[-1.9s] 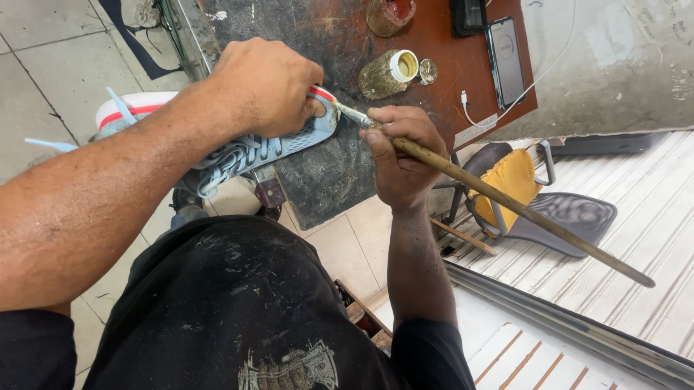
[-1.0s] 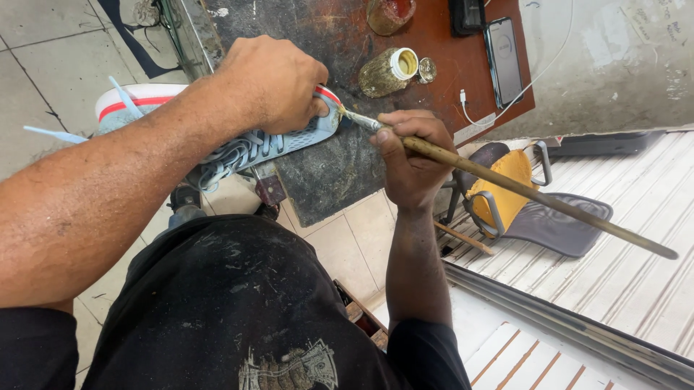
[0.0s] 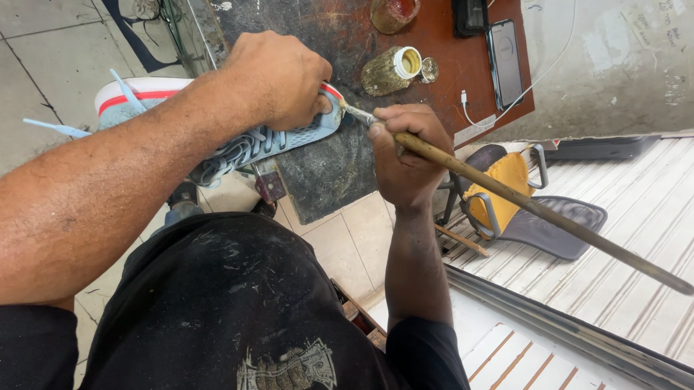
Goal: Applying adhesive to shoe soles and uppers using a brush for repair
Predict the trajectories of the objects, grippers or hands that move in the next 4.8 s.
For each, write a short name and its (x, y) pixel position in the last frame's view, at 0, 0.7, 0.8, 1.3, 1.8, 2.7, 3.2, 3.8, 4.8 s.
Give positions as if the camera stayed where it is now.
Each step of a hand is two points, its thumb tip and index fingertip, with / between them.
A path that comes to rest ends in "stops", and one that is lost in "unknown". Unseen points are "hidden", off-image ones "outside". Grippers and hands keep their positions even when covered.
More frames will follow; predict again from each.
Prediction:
long wooden-handled brush: (514, 197) (500, 211) (503, 214) (460, 225) (518, 208) (601, 44) (502, 122) (411, 224) (413, 230)
left hand: (328, 101)/(309, 94) (329, 100)/(309, 94) (330, 99)/(307, 91) (328, 97)/(308, 84) (331, 95)/(306, 84) (305, 122)/(279, 76) (309, 122)/(287, 71) stops
right hand: (377, 123)/(389, 129) (374, 123)/(383, 133) (375, 128)/(383, 139) (376, 133)/(382, 144) (389, 143)/(395, 153) (476, 54)/(481, 48) (505, 90)/(485, 104) (361, 142)/(357, 146) (368, 141)/(362, 157)

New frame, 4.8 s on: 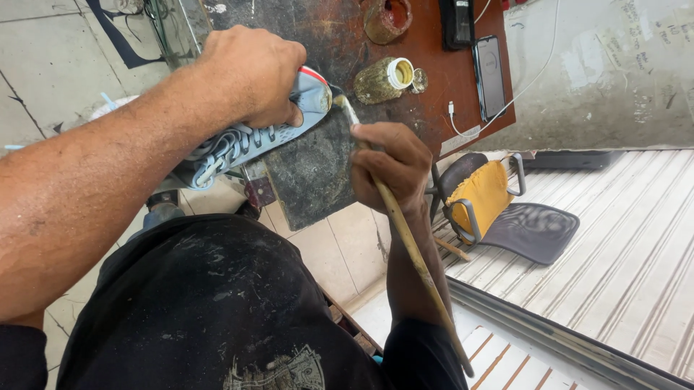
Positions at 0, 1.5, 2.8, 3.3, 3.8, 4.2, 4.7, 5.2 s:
light blue sneaker: (222, 143) (222, 142) (225, 146) (227, 147) (225, 147) (208, 130) (183, 99) (172, 96)
long wooden-handled brush: (406, 234) (459, 187) (466, 200) (482, 202) (476, 192) (569, 191) (496, 28) (520, 81)
left hand: (304, 126)/(286, 73) (303, 124)/(283, 74) (305, 128)/(285, 75) (302, 129)/(286, 76) (308, 133)/(286, 78) (288, 94)/(278, 45) (295, 101)/(283, 73) (297, 95)/(278, 75)
right hand: (363, 146)/(357, 162) (370, 126)/(378, 134) (374, 120)/(383, 129) (373, 120)/(384, 130) (370, 118)/(379, 128) (472, 115)/(470, 123) (405, 69)/(409, 61) (474, 72)/(479, 68)

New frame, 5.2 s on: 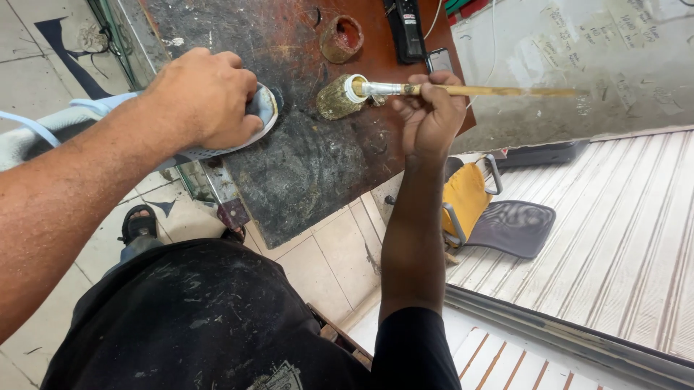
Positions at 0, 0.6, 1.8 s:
long wooden-handled brush: (466, 90) (445, 161) (414, 183)
right hand: (425, 85)/(430, 81) (333, 136)/(344, 129) (299, 132)/(300, 142)

